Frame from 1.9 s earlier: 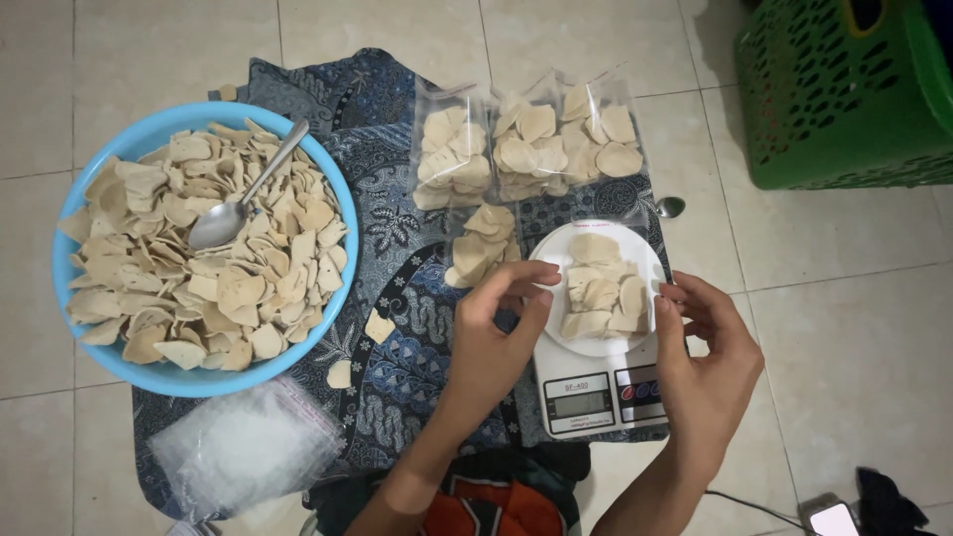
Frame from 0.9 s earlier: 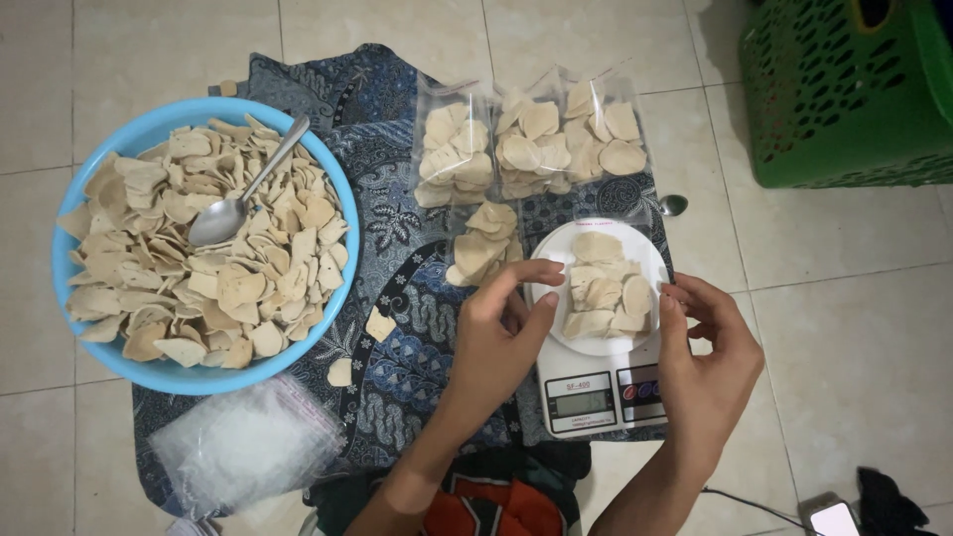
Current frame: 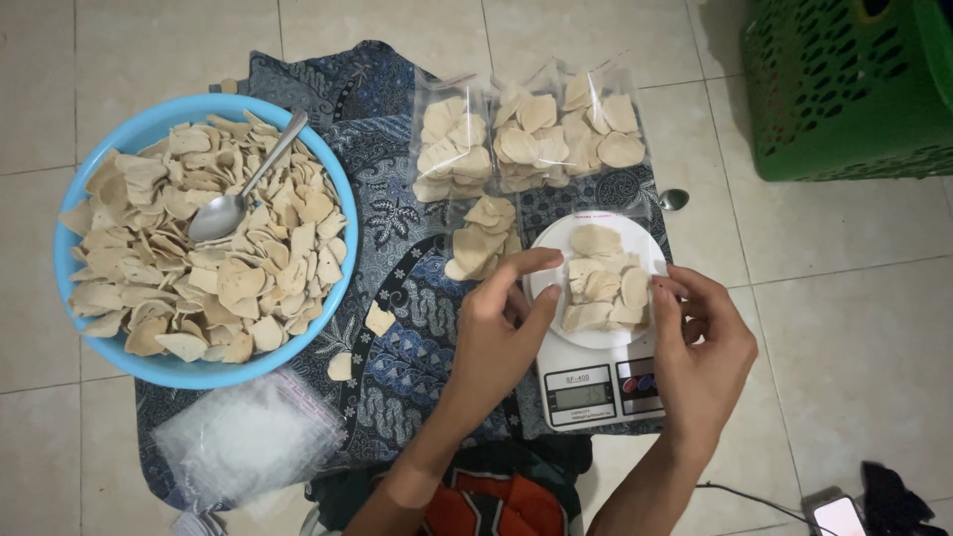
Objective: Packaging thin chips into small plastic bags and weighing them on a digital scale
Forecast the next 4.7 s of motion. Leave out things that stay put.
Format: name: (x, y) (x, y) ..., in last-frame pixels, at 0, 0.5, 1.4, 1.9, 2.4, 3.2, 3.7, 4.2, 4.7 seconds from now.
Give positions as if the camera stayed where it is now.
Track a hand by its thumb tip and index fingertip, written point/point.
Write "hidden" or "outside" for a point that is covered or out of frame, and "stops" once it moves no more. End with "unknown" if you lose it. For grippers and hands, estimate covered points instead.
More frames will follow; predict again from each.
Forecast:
small clear bag of chips: (606, 278) (594, 279) (380, 284) (203, 315) (218, 308) (262, 286) (212, 285) (216, 287) (204, 307)
left hand: (553, 290)/(557, 259) (563, 302)/(557, 258) (378, 321)/(381, 260) (257, 324)/(257, 275) (261, 325)/(263, 271) (226, 318)/(224, 271) (168, 334)/(170, 277) (241, 312)/(231, 258) (249, 321)/(232, 273)
right hand: (663, 289)/(664, 273) (641, 288)/(647, 266) (464, 268)/(467, 252) (226, 288)/(209, 261) (240, 276)/(246, 265) (305, 252)/(298, 227) (312, 246)/(295, 232) (279, 211)/(280, 214) (244, 276)/(224, 257)

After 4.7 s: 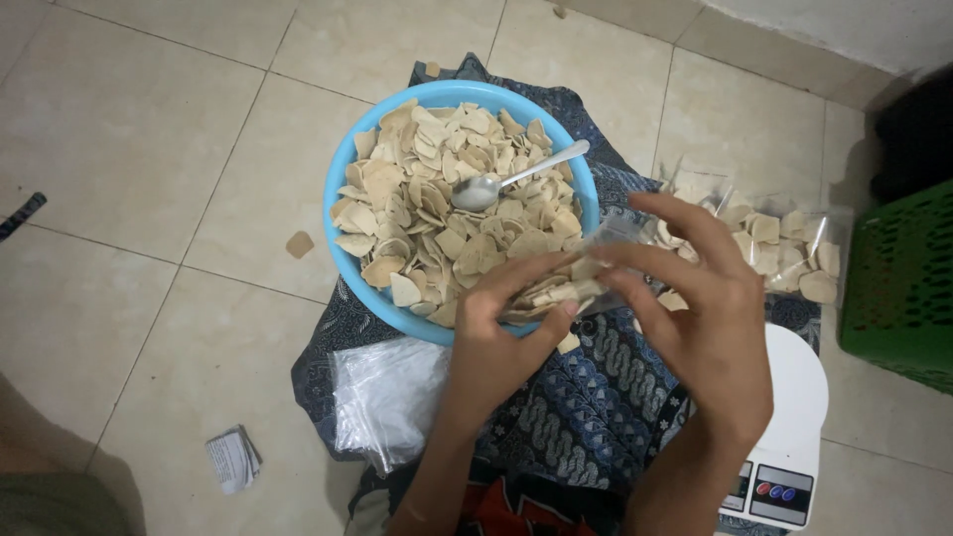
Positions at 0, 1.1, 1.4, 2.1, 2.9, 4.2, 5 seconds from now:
right hand: (607, 269)/(598, 247) (599, 278)/(588, 265) (611, 269)/(599, 267) (586, 273)/(602, 259) (600, 255)/(604, 255) (597, 268)/(577, 256) (599, 271)/(586, 266)

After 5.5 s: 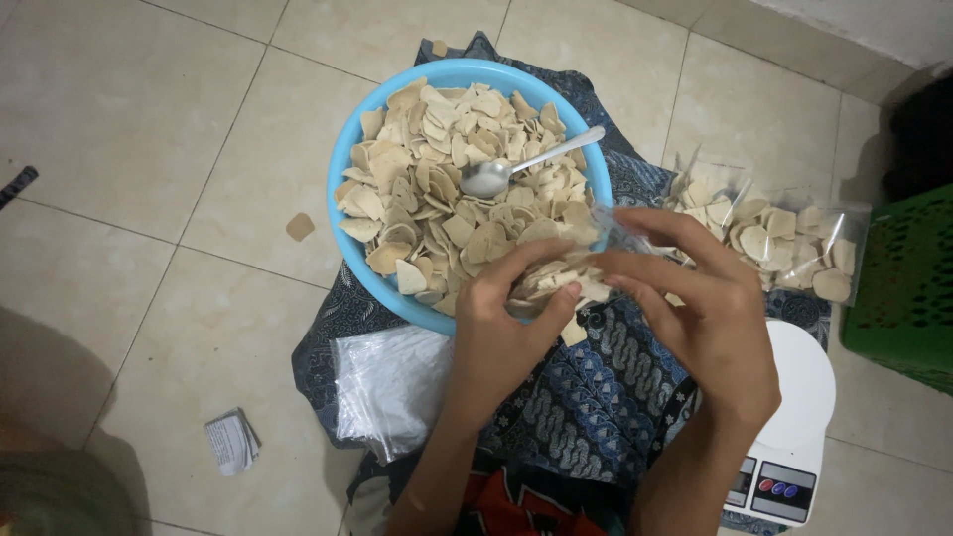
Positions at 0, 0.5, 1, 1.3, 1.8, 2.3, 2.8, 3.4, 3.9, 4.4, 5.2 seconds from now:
small clear bag of chips: (566, 274) (567, 274) (573, 265) (546, 239) (551, 240) (642, 301) (837, 388) (832, 410) stops
left hand: (573, 286)/(576, 247) (573, 287)/(571, 251) (567, 284)/(565, 240) (548, 275)/(528, 225) (572, 289)/(529, 229) (655, 340)/(624, 280) (822, 416)/(807, 358) (788, 402)/(786, 365) (776, 405)/(792, 381) (784, 413)/(793, 382) (785, 412)/(786, 370)
right hand: (613, 275)/(598, 263) (614, 274)/(613, 267) (636, 257)/(644, 255) (727, 221)/(737, 223) (631, 250)/(640, 224) (661, 343)/(696, 285) (808, 412)/(840, 390) (835, 423)/(851, 412) (863, 427)/(856, 416) (858, 424)/(847, 413) (857, 427)/(847, 415)

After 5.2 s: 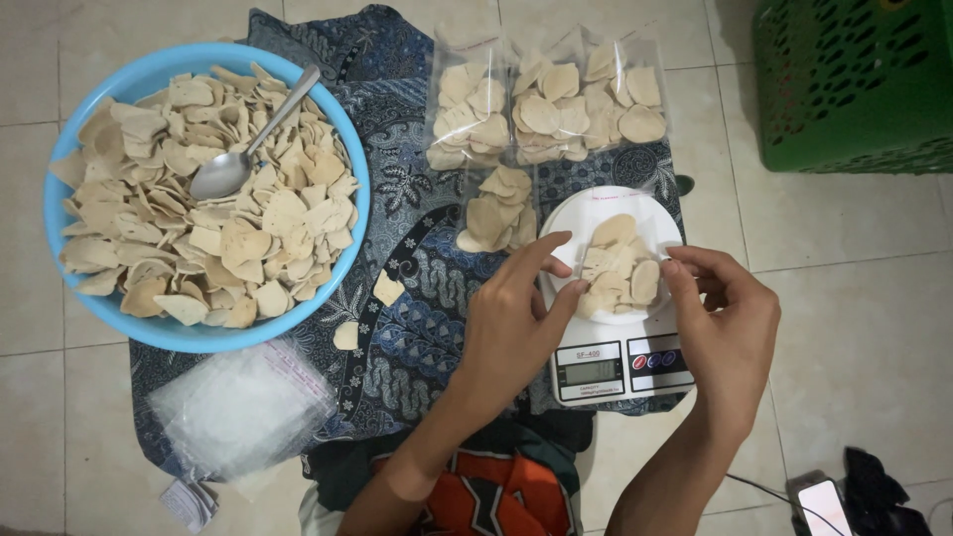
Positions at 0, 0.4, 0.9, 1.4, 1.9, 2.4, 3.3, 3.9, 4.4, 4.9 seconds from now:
small clear bag of chips: (619, 262) (619, 262) (612, 265) (597, 265) (485, 224) (432, 216) (416, 211) (406, 200) (409, 214) (409, 214)
left hand: (578, 284)/(569, 238) (574, 282)/(567, 239) (579, 284)/(564, 243) (573, 290)/(558, 254) (452, 246)/(432, 211) (419, 251)/(372, 210) (403, 254)/(385, 214) (382, 258)/(372, 220) (277, 251)/(266, 218) (224, 263)/(219, 229)
right hand: (673, 265)/(668, 255) (672, 264)/(668, 255) (657, 271)/(655, 256) (650, 274)/(642, 263) (542, 230)/(533, 229) (479, 209)/(471, 210) (439, 216)/(428, 201) (395, 264)/(375, 209) (368, 306)/(366, 276) (320, 330)/(315, 304)

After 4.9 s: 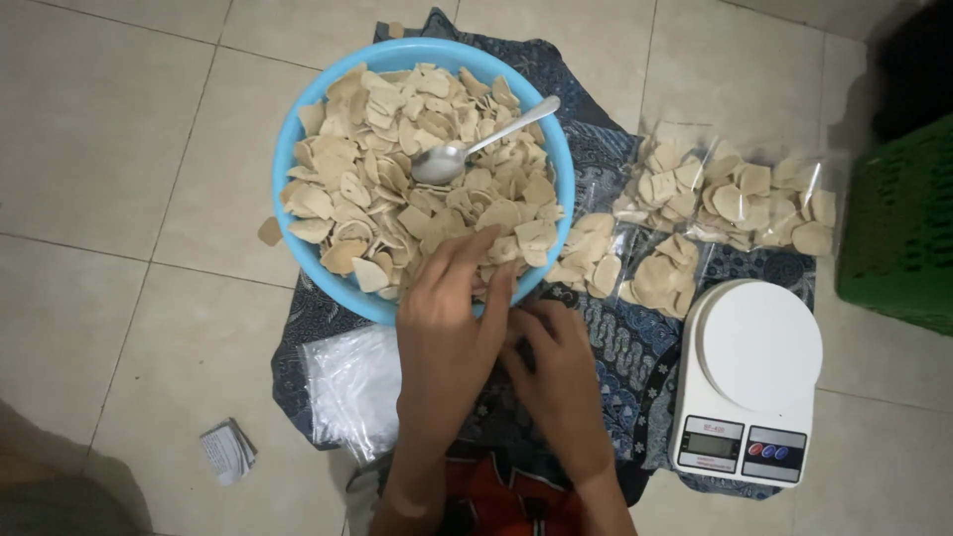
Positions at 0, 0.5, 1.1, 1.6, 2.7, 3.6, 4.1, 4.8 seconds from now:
empty clear plastic bag: hidden hidden hidden hidden (450, 399) (461, 396) (461, 387) (469, 375)
left hand: (506, 268)/(499, 232) (471, 258)/(460, 225) (443, 242)/(442, 214) (444, 263)/(445, 228) (433, 283)/(429, 248) (440, 304)/(430, 268) (429, 304)/(416, 268) (427, 277)/(421, 244)
right hand: (501, 340)/(507, 316) (527, 325)/(521, 300) (481, 296)/(467, 278) (455, 372)/(464, 353) (469, 366)/(483, 375) (483, 354)/(487, 354) (492, 354)/(497, 351) (506, 363)/(511, 363)

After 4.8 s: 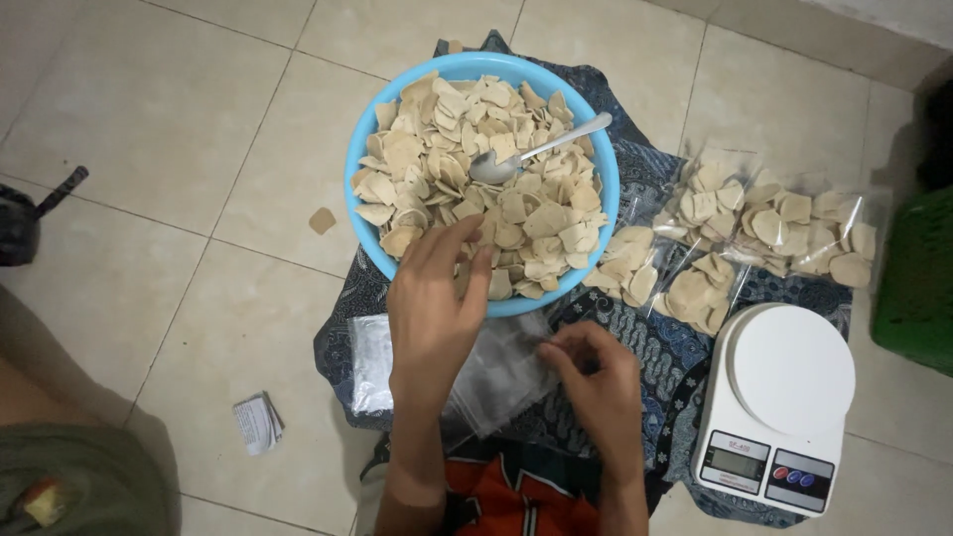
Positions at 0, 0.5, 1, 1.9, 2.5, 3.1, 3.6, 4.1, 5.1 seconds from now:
empty clear plastic bag: (506, 357) (514, 350) (530, 330) (471, 213) (498, 206) (495, 215) (481, 203) (481, 214) (476, 227)
left hand: (485, 251)/(480, 224) (474, 245)/(472, 219) (496, 250)/(512, 218) (482, 232)/(477, 212) (498, 218)/(493, 211) (505, 224)/(489, 203) (504, 220)/(495, 221) (500, 221)/(488, 188) (499, 222)/(484, 179)
right hand: (542, 349)/(547, 349) (560, 346)/(558, 340) (591, 311)/(571, 322) (488, 185)/(472, 150) (513, 191)/(476, 156) (500, 165)/(492, 107) (486, 185)/(485, 153) (489, 197)/(486, 208) (460, 275)/(454, 264)

